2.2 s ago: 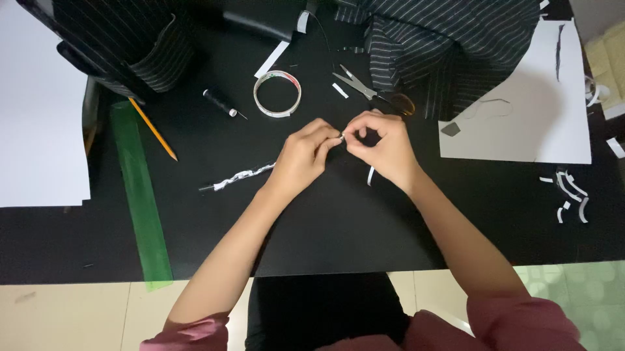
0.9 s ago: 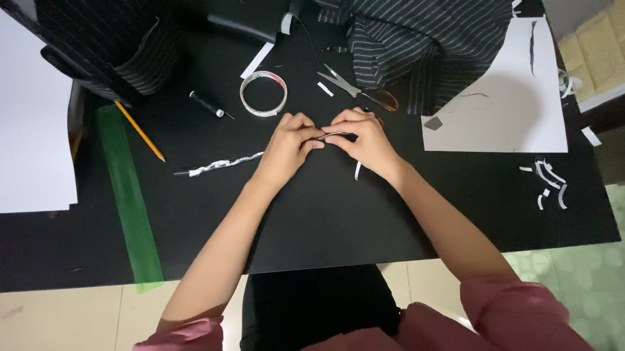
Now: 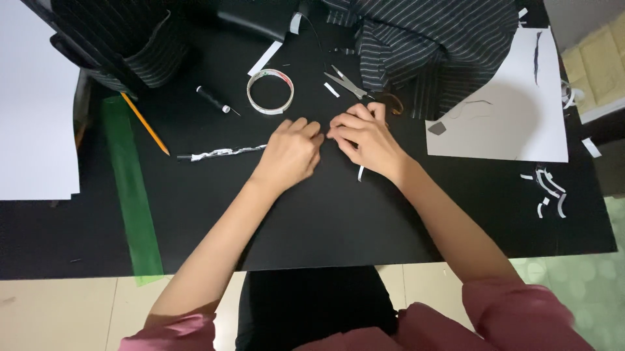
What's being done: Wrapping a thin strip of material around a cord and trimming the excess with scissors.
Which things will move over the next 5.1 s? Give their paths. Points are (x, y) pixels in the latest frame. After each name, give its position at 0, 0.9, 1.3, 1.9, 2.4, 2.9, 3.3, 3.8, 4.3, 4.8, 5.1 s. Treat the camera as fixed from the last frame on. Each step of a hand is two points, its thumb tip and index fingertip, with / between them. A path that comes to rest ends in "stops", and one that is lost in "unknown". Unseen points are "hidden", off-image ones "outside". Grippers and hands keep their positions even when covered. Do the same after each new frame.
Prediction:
thin black strip with white tape: (264, 147) (258, 150) (251, 152) (259, 173) (277, 159) (276, 163) (277, 163) (272, 162) (268, 169) (256, 194) (273, 171)
left hand: (320, 150)/(316, 148) (324, 135)/(321, 133) (319, 128)/(319, 120) (333, 130)/(335, 120) (337, 127)/(345, 126) (340, 138)/(346, 134) (342, 140)/(348, 136) (336, 130)/(340, 128) (342, 126)/(345, 121) (340, 124)/(341, 120) (341, 128)/(347, 128)
right hand: (336, 135)/(336, 138) (357, 81)/(353, 75) (342, 74)/(341, 73) (361, 98)/(363, 89) (363, 114)/(362, 109) (355, 132)/(351, 100) (351, 136)/(347, 105) (359, 110)/(365, 92) (354, 112)/(348, 119) (348, 118)/(348, 116) (348, 124)/(348, 126)

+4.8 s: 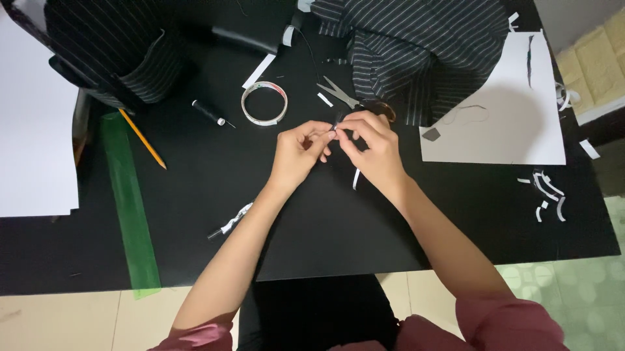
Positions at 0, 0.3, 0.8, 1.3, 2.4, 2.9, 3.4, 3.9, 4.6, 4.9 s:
thin black strip with white tape: (250, 206) (266, 183) (268, 179) (269, 179) (264, 181) (271, 169) (269, 164) (268, 166) (266, 158) (263, 158)
left hand: (332, 135)/(333, 130) (333, 138)/(339, 138) (333, 139)/(338, 141) (335, 140)/(340, 143) (329, 137)/(331, 135) (334, 142)/(339, 141) (331, 147)/(335, 137) (329, 144)/(333, 143) (323, 176)/(331, 150) (321, 177)/(328, 150)
right hand: (339, 128)/(338, 127) (339, 134)/(339, 136) (341, 135)/(339, 137) (342, 139)/(341, 137) (520, 84)/(499, 81) (570, 80)/(556, 76) (342, 136)/(339, 136) (343, 140)/(344, 142) (367, 143)/(356, 142) (342, 162)/(338, 148)

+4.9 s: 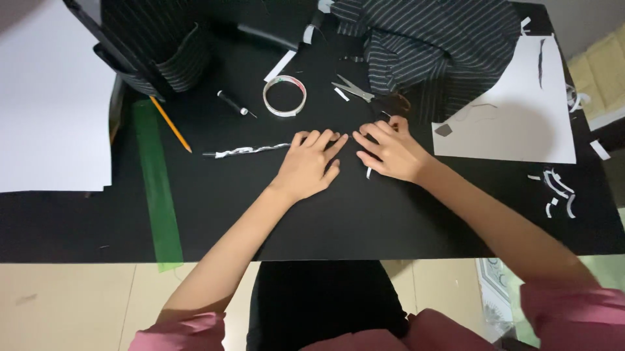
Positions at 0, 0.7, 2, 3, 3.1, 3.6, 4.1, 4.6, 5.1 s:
thin black strip with white tape: (283, 145) (291, 148) (326, 150) (337, 169) (343, 166) (336, 162) (336, 162) (325, 163) (323, 178)
left hand: (338, 164)/(345, 140) (247, 156)/(244, 139) (339, 125)/(340, 113) (346, 125)/(348, 119) (341, 117)/(347, 118) (346, 127)/(350, 126) (345, 125)/(350, 126) (342, 122)/(344, 121) (338, 119)/(338, 118)
right hand: (358, 152)/(355, 138) (347, 147)/(346, 143) (352, 103)/(344, 100) (345, 116)/(342, 116) (346, 114)/(344, 116) (348, 109)/(346, 111) (348, 111)/(350, 114) (348, 111)/(345, 121) (336, 129)/(341, 137)

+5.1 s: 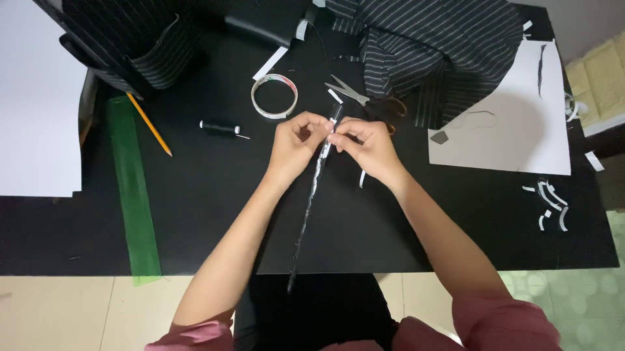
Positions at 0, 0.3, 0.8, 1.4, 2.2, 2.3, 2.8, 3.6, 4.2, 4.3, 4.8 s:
thin black strip with white tape: (313, 188) (328, 181) (314, 182) (312, 179) (313, 176) (315, 176) (308, 178) (306, 172) (337, 125) (337, 122) (330, 107)
left hand: (331, 125)/(331, 125) (333, 125)/(331, 123) (329, 125)/(333, 128) (333, 126)/(334, 132) (337, 140)/(333, 130) (337, 142)/(332, 134) (337, 133)/(340, 131) (333, 138)/(336, 129) (338, 135)/(338, 130) (332, 131)/(335, 130) (343, 50)/(331, 24)
right hand: (329, 137)/(334, 145) (337, 125)/(331, 133) (339, 123)/(340, 129) (339, 122)/(339, 126) (337, 127)/(339, 131) (338, 127)/(339, 130) (339, 121)/(338, 128) (351, 112)/(348, 116) (353, 114)/(348, 116) (355, 116)/(348, 117) (374, 102)/(371, 98)

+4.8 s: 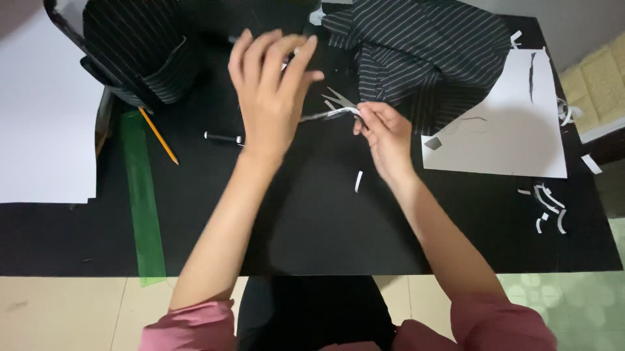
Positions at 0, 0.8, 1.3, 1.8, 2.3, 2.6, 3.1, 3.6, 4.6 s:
thin black strip with white tape: (322, 115) (297, 110) (301, 113) (303, 110) (311, 108) (317, 112) (313, 108) (318, 106) (321, 113)
scissors with amber handles: (352, 106) (365, 119) (385, 185) (362, 192) (357, 193) (357, 194) (355, 193) (374, 187) (335, 195)
left hand: (324, 63)/(311, 40) (324, 141)/(326, 140) (329, 139)/(331, 141) (324, 137)/(329, 140) (321, 137)/(327, 137) (323, 136)/(330, 138) (323, 137)/(328, 139) (329, 139)/(329, 139) (338, 148)/(337, 147)
right hand: (363, 110)/(361, 106) (376, 136)/(388, 125) (383, 202)/(385, 200) (363, 202)/(373, 222) (358, 197)/(367, 228) (362, 194)/(367, 226) (364, 195)/(364, 226) (366, 202)/(388, 217) (353, 177)/(354, 174)

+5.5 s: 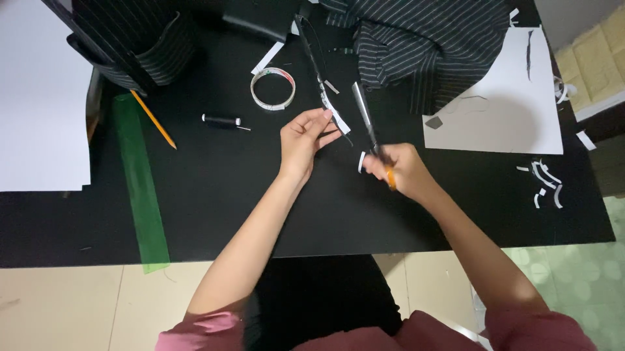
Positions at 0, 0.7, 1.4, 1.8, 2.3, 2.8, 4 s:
scissors with amber handles: (376, 146) (378, 164) (377, 166) (376, 167) (375, 169) (372, 165) (363, 157)
left hand: (329, 113)/(331, 112) (330, 112)/(333, 113) (336, 113)/(336, 116) (334, 113)/(335, 115) (334, 115)/(333, 117) (335, 117)/(333, 114) (345, 127)/(342, 123)
right hand: (361, 161)/(373, 177) (369, 179)/(397, 188) (366, 182)/(384, 198) (365, 182)/(388, 200) (367, 187)/(390, 202) (364, 183)/(388, 206) (352, 165)/(372, 195)

